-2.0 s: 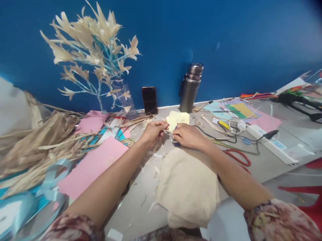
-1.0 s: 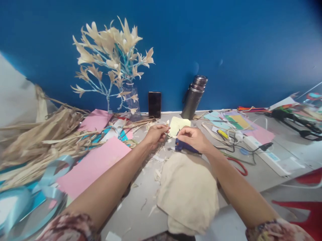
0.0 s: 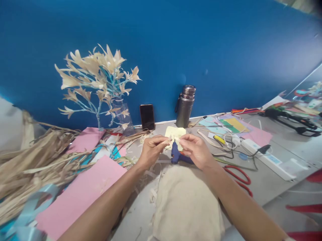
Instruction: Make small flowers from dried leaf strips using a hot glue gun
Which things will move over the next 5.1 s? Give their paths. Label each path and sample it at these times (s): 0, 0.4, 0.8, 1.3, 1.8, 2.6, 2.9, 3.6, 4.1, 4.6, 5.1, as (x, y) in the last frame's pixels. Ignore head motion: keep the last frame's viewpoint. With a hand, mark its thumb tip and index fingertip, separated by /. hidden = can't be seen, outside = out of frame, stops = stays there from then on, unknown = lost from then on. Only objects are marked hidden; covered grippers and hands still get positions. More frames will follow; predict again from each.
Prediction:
small dried-leaf flower: (172, 141) (174, 145) (177, 147) (176, 149) (175, 150) (175, 152) (176, 152) (165, 144) (169, 146) stops
left hand: (172, 142)/(172, 144) (175, 145)/(174, 147) (177, 148)/(179, 149) (175, 147)/(174, 148) (175, 148)/(172, 148) (175, 150)/(174, 149) (176, 150)/(175, 151) (170, 145)/(167, 148) (173, 147)/(169, 151) (173, 148)/(172, 150) (175, 148)/(172, 150)
right hand: (180, 141)/(180, 142) (181, 139)/(182, 141) (182, 142)/(182, 144) (184, 145)/(182, 148) (181, 149)/(178, 152) (180, 150)/(179, 154) (180, 150)/(179, 153) (178, 146)/(175, 149) (176, 147)/(173, 148) stops

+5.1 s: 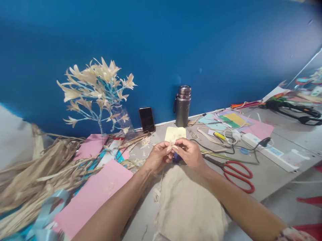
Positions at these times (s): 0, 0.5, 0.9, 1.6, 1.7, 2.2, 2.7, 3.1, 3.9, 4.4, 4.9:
small dried-leaf flower: (171, 146) (161, 140) (154, 137) (152, 135) (153, 135) (155, 139) (153, 131) (137, 117) (125, 156) (136, 166) (149, 152)
left hand: (174, 148)/(172, 150) (166, 142)/(163, 142) (158, 139)/(156, 141) (155, 138)/(155, 141) (155, 138)/(155, 141) (157, 142)/(155, 145) (155, 133)/(153, 134) (141, 120)/(139, 123) (129, 161)/(127, 164) (137, 170)/(137, 171) (116, 156)/(113, 166)
right hand: (173, 147)/(174, 147) (174, 150)/(171, 151) (174, 151)/(171, 153) (173, 153)/(169, 155) (173, 153)/(169, 155) (173, 153)/(169, 155) (172, 153)/(169, 155) (131, 227)/(129, 215) (136, 172)/(136, 174) (138, 162)/(143, 169) (149, 154)/(154, 157)

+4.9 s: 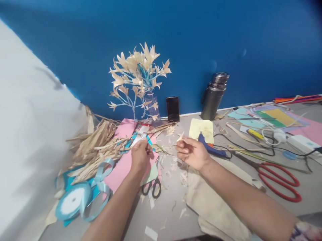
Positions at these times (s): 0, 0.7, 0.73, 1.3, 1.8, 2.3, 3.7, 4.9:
small dried-leaf flower: (181, 138) (169, 149) (170, 149) (170, 150) (156, 141) (156, 140) (166, 145) (171, 151)
thin dried leaf strip: hidden hidden hidden hidden hidden (179, 130) (172, 147) (175, 148)
left hand: (150, 138)/(147, 146) (169, 150)/(170, 153) (169, 151)/(170, 153) (170, 153)/(168, 157) (160, 144)/(157, 145) (160, 145)/(157, 146) (170, 150)/(168, 152) (175, 153)/(174, 156)
right hand: (182, 140)/(185, 144) (172, 147)/(174, 154) (172, 146)/(174, 154) (172, 145)/(174, 153) (183, 131)/(182, 132) (181, 134)/(179, 131) (176, 148)/(176, 152) (173, 152)/(174, 151)

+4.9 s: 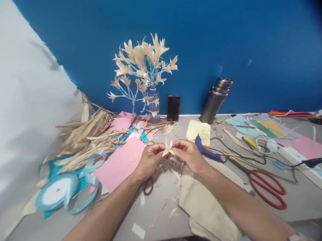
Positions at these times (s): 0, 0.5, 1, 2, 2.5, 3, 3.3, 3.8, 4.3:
small dried-leaf flower: (168, 149) (169, 151) (167, 149) (170, 135) (187, 130) (185, 122) stops
blue hot glue gun: (204, 149) (204, 149) (204, 149) (200, 147) (202, 147) (220, 130) (217, 133) (223, 129) (221, 131)
thin dried leaf strip: (172, 147) (173, 144) (174, 144) (179, 144) (189, 139) (188, 133) (190, 135) hidden hidden
left hand: (172, 151)/(170, 154) (172, 152)/(172, 155) (170, 151)/(170, 154) (177, 138)/(168, 140) (192, 131)/(185, 131) (189, 126)/(183, 127) (192, 127)/(186, 128) (192, 125)/(185, 126) (193, 124)/(188, 126)
right hand: (170, 150)/(171, 149) (173, 146)/(175, 150) (176, 145)/(179, 148) (203, 151)/(204, 148) (206, 153)/(206, 150) (223, 131)/(214, 134) (218, 136)/(209, 138) (227, 132)/(215, 136) (228, 137)/(214, 137)

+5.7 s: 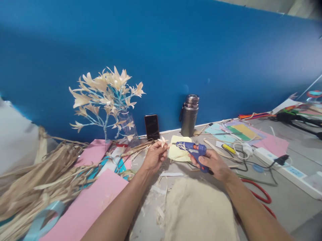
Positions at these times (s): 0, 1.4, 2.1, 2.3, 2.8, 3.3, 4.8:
small dried-leaf flower: (163, 142) (163, 142) (162, 142) (162, 141) (164, 141) (169, 145) (176, 148)
blue hot glue gun: (195, 151) (187, 154) (186, 155) (186, 155) (178, 168) (183, 171) (183, 171)
left hand: (169, 146)/(165, 147) (168, 145)/(164, 147) (168, 145)/(164, 147) (168, 145)/(164, 146) (170, 144)/(166, 146) (174, 147)/(170, 149) (179, 150)/(179, 155)
right hand: (198, 157)/(191, 158) (190, 165)/(188, 164) (189, 167)/(188, 167) (187, 166)/(185, 163) (183, 161)/(182, 161) (178, 148)/(175, 149) (186, 149)/(186, 148)

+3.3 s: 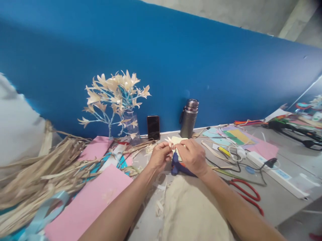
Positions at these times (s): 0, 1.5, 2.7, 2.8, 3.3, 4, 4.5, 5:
small dried-leaf flower: (170, 143) (177, 146) (180, 151) (180, 151) (179, 148) (179, 148) (177, 146) (179, 149)
left hand: (175, 145)/(171, 148) (180, 148)/(179, 154) (182, 151)/(181, 154) (183, 151)/(181, 154) (181, 149)/(179, 155) (182, 150)/(180, 156) (178, 148)/(178, 155) (180, 150)/(178, 159)
right hand: (179, 146)/(176, 148) (187, 147)/(186, 146) (181, 147)/(180, 148) (181, 147)/(180, 148) (182, 150)/(181, 148) (182, 149)/(183, 150) (184, 147)/(184, 147) (180, 151)/(183, 152)

